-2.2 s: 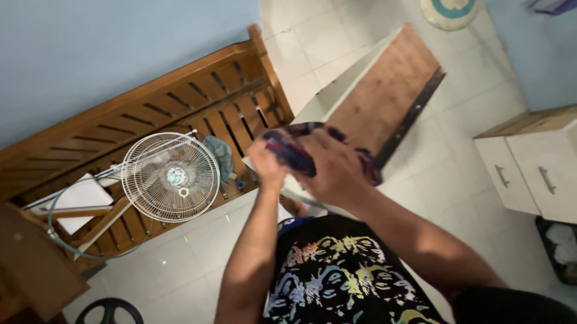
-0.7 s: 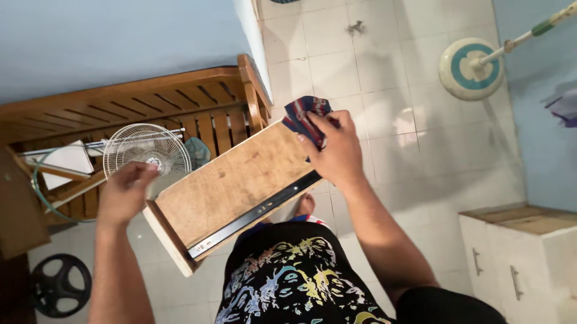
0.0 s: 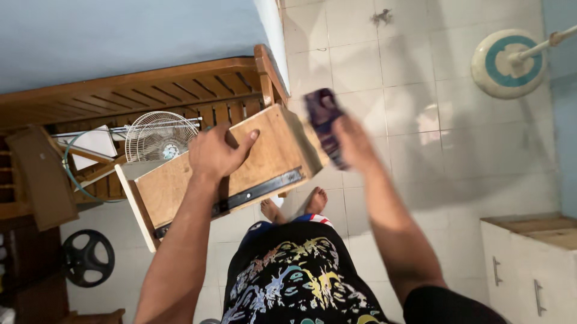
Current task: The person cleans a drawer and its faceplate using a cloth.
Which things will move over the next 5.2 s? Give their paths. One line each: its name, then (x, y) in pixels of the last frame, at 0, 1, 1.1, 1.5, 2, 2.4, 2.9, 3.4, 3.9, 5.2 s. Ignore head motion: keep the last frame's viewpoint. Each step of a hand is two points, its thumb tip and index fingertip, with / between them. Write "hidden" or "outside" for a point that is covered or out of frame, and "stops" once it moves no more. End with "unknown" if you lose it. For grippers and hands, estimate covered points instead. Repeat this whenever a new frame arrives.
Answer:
wooden drawer with white interior: (225, 171) (217, 219) (212, 218) (205, 232) (262, 189) (269, 179) (274, 178) (273, 181) (267, 186) (259, 186)
dark striped cloth: (325, 121) (268, 165) (301, 151) (385, 184) (419, 218) (398, 185) (390, 164) (389, 154) (316, 165) (362, 202)
left hand: (257, 135)/(230, 140) (212, 200)/(198, 205) (202, 216)/(184, 217) (50, 260)/(93, 230) (157, 144)/(182, 137) (178, 146)/(201, 145) (182, 160)/(211, 159) (174, 165)/(201, 167) (180, 167)/(197, 170) (183, 155)/(192, 154)
right hand: (336, 114)/(324, 111) (273, 187)/(270, 170) (305, 163)/(307, 154) (399, 201)/(382, 179) (440, 246)/(438, 218) (418, 199)/(412, 179) (408, 173)/(402, 159) (392, 158)/(395, 151) (285, 173)/(281, 166) (340, 204)/(347, 197)

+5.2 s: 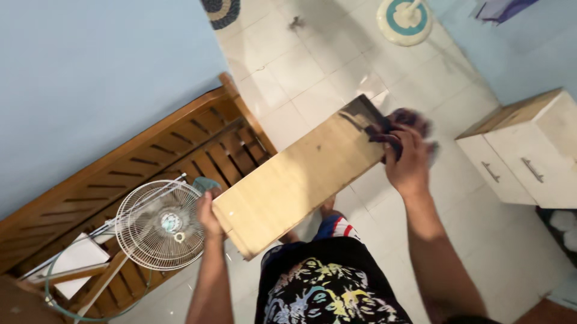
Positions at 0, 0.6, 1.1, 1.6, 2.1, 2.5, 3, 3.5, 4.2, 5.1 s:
wooden drawer with white interior: (302, 177) (324, 161) (331, 167) (321, 179) (317, 189) (307, 193) (294, 198) (300, 199) (295, 214) (297, 222)
dark striped cloth: (406, 131) (385, 125) (390, 122) (333, 121) (372, 144) (337, 193) (415, 124) (379, 127) (370, 140) (338, 143)
left hand: (208, 195)/(215, 192) (339, 143)/(318, 131) (338, 105)/(329, 113) (323, 126)/(311, 136) (299, 205)/(292, 219) (280, 230)/(283, 231) (326, 267)/(294, 256) (371, 268)/(327, 261) (306, 272)/(286, 260) (299, 279)/(272, 283)
right hand: (387, 144)/(391, 134) (385, 143)/(390, 127) (391, 130)/(386, 117) (333, 102)/(330, 100) (380, 132)/(372, 127) (328, 236)/(325, 214) (433, 116)/(424, 116) (374, 135)/(367, 124) (367, 147)/(367, 138) (340, 153)/(339, 139)

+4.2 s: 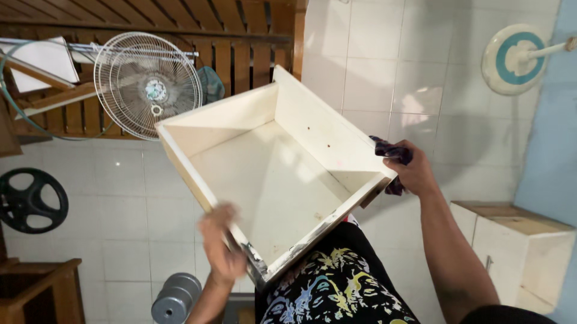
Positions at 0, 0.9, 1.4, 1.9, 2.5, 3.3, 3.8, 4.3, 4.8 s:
wooden drawer with white interior: (272, 176) (269, 179) (280, 172) (305, 181) (321, 184) (325, 184) (323, 183) stops
dark striped cloth: (393, 158) (362, 137) (338, 129) (307, 128) (295, 163) (255, 153) (260, 151) (260, 170) (243, 150)
left hand: (243, 241)/(234, 213) (236, 228)/(210, 212) (212, 174)/(188, 155) (235, 201)/(228, 197) (255, 205)/(248, 193) (254, 205)/(249, 194) (252, 203)/(249, 195) (252, 204)/(247, 196) (251, 202)/(252, 189)
right hand: (385, 162)/(392, 154) (357, 149)/(367, 135) (339, 138)/(339, 123) (315, 130)/(307, 121) (293, 180)/(295, 170) (249, 162)/(252, 149) (249, 153)/(256, 142) (253, 156)/(258, 162) (234, 173)/(231, 156)

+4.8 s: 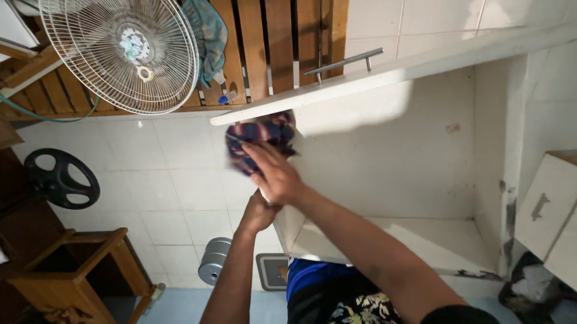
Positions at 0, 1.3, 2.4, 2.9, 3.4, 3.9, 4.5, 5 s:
wooden drawer with white interior: (379, 162) (375, 165) (370, 159) (366, 164) (377, 157) (369, 151) (363, 162) (361, 165)
dark striped cloth: (260, 140) (307, 136) (311, 186) (279, 160) (288, 189) (294, 228) (297, 250) (361, 216)
left hand: (281, 199)/(280, 180) (283, 210)/(266, 176) (283, 196)/(273, 171) (251, 191)/(262, 166) (262, 178)/(266, 165) (281, 175)/(267, 155) (275, 180)/(253, 156) (279, 178)/(257, 153)
right hand: (251, 177)/(242, 152) (307, 174)/(297, 165) (309, 214)/(302, 206) (280, 157)/(278, 142) (287, 162)/(283, 163) (290, 221)/(292, 206) (296, 250)/(295, 228) (354, 232)/(350, 221)

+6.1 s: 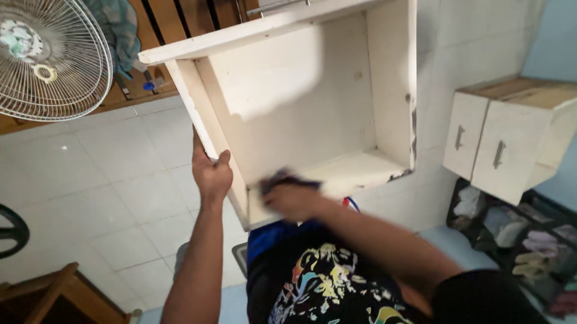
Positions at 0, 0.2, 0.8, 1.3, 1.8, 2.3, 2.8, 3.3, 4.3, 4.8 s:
wooden drawer with white interior: (298, 108) (299, 113) (300, 122) (307, 132) (210, 188) (223, 180) (260, 151) (272, 150) (231, 170) (213, 160)
dark striped cloth: (287, 184) (374, 150) (412, 137) (419, 90) (333, 97) (300, 54) outside outside (243, 25) (257, 24)
left hand: (228, 152)/(201, 123) (231, 150)/(204, 121) (230, 158)/(203, 128) (224, 177)/(198, 139) (125, 305)/(7, 284) (211, 274)/(100, 272) (274, 246)/(173, 262) (208, 270)/(176, 279) (114, 217)/(129, 227) (137, 187)/(129, 212)
right hand: (281, 212)/(275, 209) (344, 167)/(343, 160) (408, 128)/(407, 123) (395, 111)/(423, 92) (312, 115)/(329, 91) (289, 77)/(303, 48) (301, 21)/outside (306, 23)/outside (266, 50)/(241, 53) (254, 43)/(232, 45)

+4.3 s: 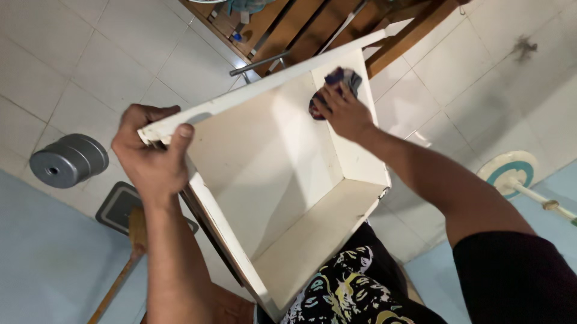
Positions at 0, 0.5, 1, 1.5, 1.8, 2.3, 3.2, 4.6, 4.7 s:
wooden drawer with white interior: (275, 171) (286, 164) (296, 173) (311, 195) (317, 198) (296, 190) (309, 195) (281, 175) (274, 171)
dark striped cloth: (335, 90) (340, 97) (345, 91) (347, 174) (333, 165) (283, 172) (272, 117) (341, 83) (395, 88)
left hand: (192, 122)/(172, 126) (240, 133)/(202, 129) (254, 142)/(213, 139) (263, 154)/(222, 148) (268, 164)/(227, 155) (216, 144)/(193, 150) (222, 156)/(197, 150) (147, 104)/(151, 108) (135, 102)/(143, 107)
right hand: (330, 115)/(317, 98) (327, 102)/(316, 87) (330, 103)/(323, 88) (340, 186)/(337, 182) (329, 139)/(329, 144) (282, 193)/(281, 168) (275, 120)/(297, 94) (332, 85)/(340, 73) (388, 101)/(390, 93)

